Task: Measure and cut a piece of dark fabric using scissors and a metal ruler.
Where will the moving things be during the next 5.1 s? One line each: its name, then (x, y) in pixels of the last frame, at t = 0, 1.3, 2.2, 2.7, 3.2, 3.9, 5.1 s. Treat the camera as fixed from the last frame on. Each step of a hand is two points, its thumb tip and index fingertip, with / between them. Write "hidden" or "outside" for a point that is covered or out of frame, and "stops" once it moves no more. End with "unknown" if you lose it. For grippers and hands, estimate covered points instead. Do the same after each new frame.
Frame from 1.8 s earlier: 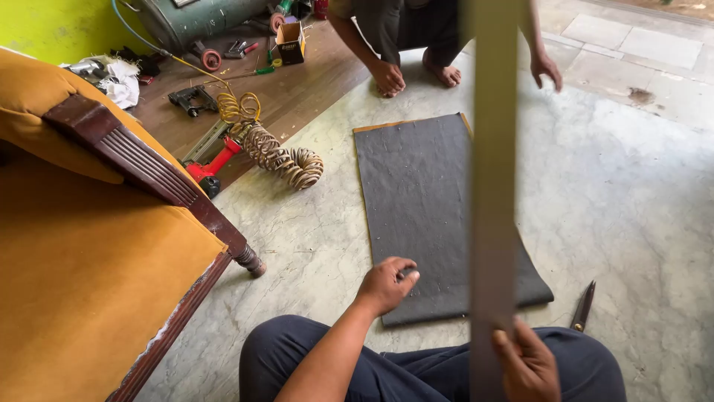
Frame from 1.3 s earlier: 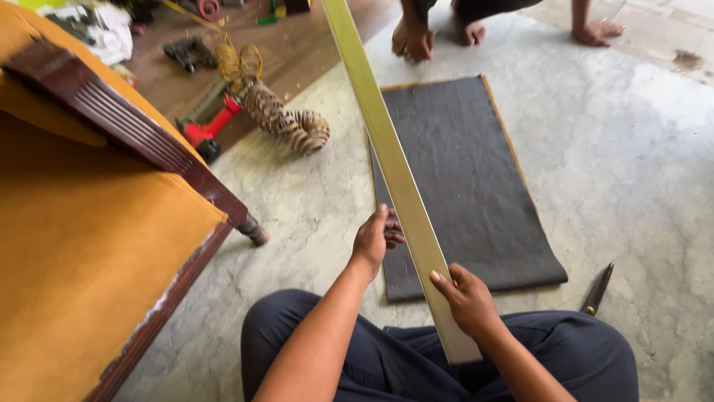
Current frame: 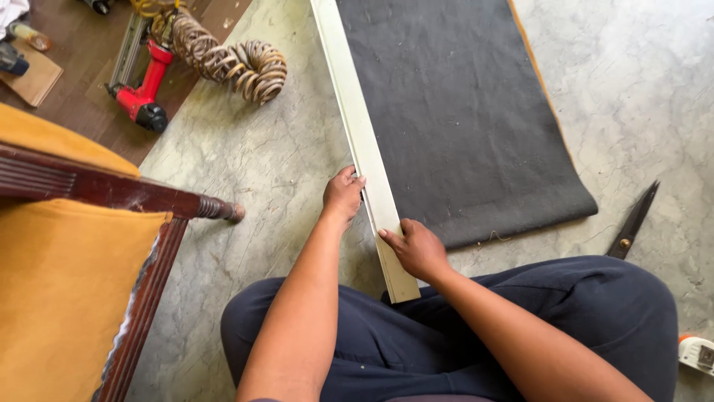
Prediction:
long metal ruler: (364, 145) (376, 186) (376, 186) (373, 174) (371, 167) (370, 161) (375, 183)
right hand: (383, 228)/(406, 241) (399, 286)/(419, 277) (397, 287)/(419, 278) stops

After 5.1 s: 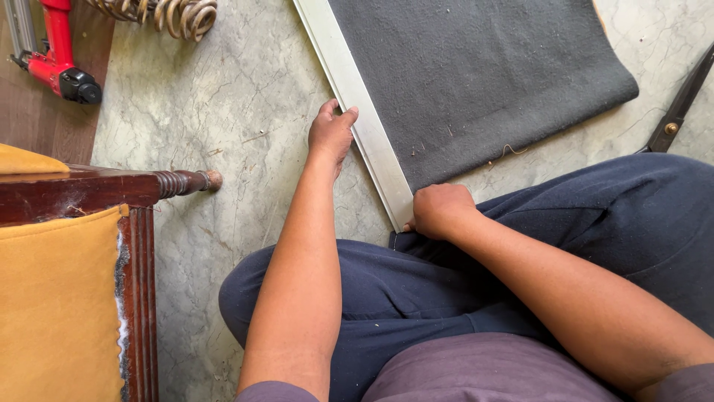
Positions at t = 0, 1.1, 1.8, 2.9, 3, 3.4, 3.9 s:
long metal ruler: (358, 107) (349, 89) (354, 105) (367, 115) (368, 113) (366, 112) (355, 101)
pink tailor's chalk: hidden hidden (396, 110) (397, 138) (412, 179) (418, 153) (385, 182)
left hand: (355, 111)/(337, 100) (371, 132)/(331, 89) (359, 133)/(353, 90) (362, 123)/(359, 86) (362, 124)/(359, 84) (360, 131)/(358, 86) (375, 149)/(346, 64)
right hand: (405, 230)/(428, 213) (406, 232)/(427, 215) (387, 113)/(394, 92) (392, 135)/(399, 127) (405, 175)/(413, 163) (413, 159)/(426, 132) (389, 185)/(384, 169)

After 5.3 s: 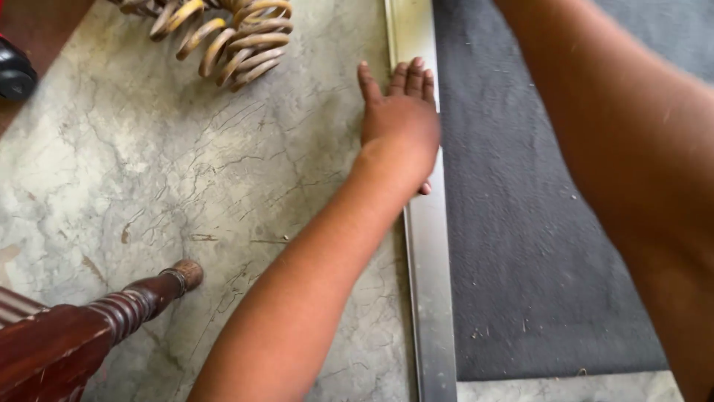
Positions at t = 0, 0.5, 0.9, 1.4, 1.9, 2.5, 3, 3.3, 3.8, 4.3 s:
long metal ruler: (424, 179) (427, 159) (446, 179) (450, 171) (427, 160) (469, 142) (541, 201) (550, 184) (515, 186) (515, 202)
pink tailor's chalk: hidden hidden hidden (489, 321) (550, 307) (609, 324) (599, 322) (593, 319) (605, 316) (602, 318)
left hand: (413, 184)/(424, 68) (427, 127)/(432, 70) (442, 125)/(449, 68) (447, 168)/(463, 73) (432, 194)/(423, 132) (454, 308)/(404, 273) (505, 350)/(450, 311) (524, 318)/(466, 278) (499, 317)/(446, 279) (506, 324)/(453, 285)

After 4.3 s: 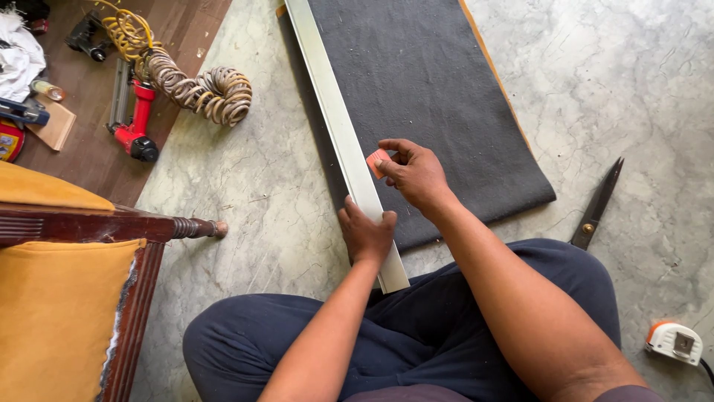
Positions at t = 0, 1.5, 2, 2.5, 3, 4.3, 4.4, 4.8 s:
long metal ruler: (343, 128) (366, 180) (364, 184) (362, 185) (363, 181) (359, 183) (358, 178) (355, 144)
pink tailor's chalk: (379, 163) (406, 147) (403, 165) (402, 168) (403, 168) hidden hidden hidden
left hand: (386, 214)/(345, 196) (366, 199)/(344, 180) (384, 195)/(340, 168) (380, 195)/(338, 164) (380, 196)/(339, 163) (379, 199)/(339, 170) (378, 197)/(338, 170) (368, 157)/(332, 142)
right hand: (377, 161)/(379, 146) (408, 146)/(411, 130) (395, 147)/(395, 148) (395, 150)/(395, 153) (396, 150)/(396, 148) (389, 221)/(396, 213) (388, 241)/(393, 230) (392, 290)/(396, 277)

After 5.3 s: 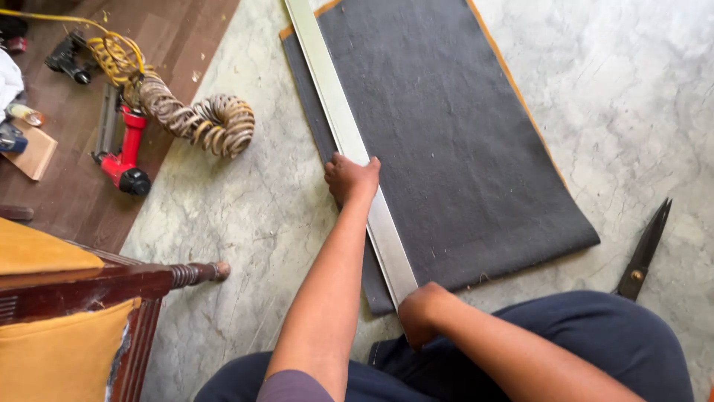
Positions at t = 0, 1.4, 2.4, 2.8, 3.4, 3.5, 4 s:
long metal ruler: (349, 140) (353, 151) (371, 196) (377, 203) (374, 196) (373, 190) (372, 169)
left hand: (378, 160)/(337, 156) (375, 164)/(337, 157) (384, 206)/(356, 147) (400, 212)/(350, 179) (400, 211)/(352, 178) (400, 208)/(352, 180) (373, 156)/(338, 95)
right hand: (421, 349)/(421, 330) (425, 345)/(424, 330) (415, 204)/(416, 193) (414, 201)/(416, 190) (416, 201)/(417, 189) (419, 202)/(421, 186) (422, 196)/(426, 178)

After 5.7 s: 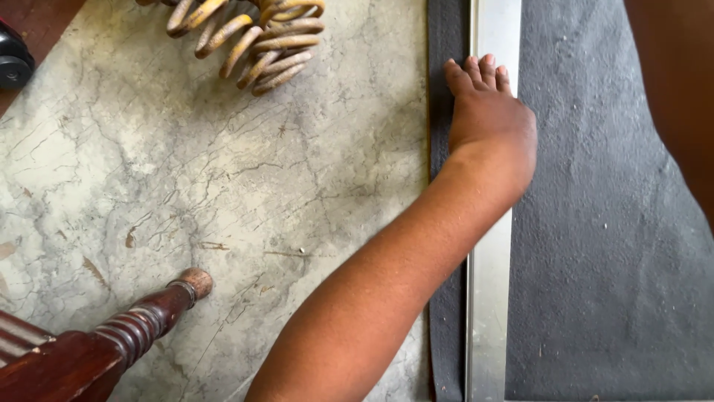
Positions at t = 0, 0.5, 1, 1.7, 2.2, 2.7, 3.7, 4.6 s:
long metal ruler: (491, 173) (500, 200) (492, 198) (485, 188) (546, 185) (568, 227) (596, 202) (565, 226)
pink tailor's chalk: hidden hidden hidden (667, 339) (697, 345) (696, 342) (675, 336) (668, 333)
left hand: (498, 141)/(501, 93) (499, 146)/(510, 69) (491, 184)/(516, 72) (490, 203)/(516, 103) (519, 304)/(472, 270) (535, 330)/(489, 294) (571, 295)/(528, 254) (560, 293)/(512, 251)

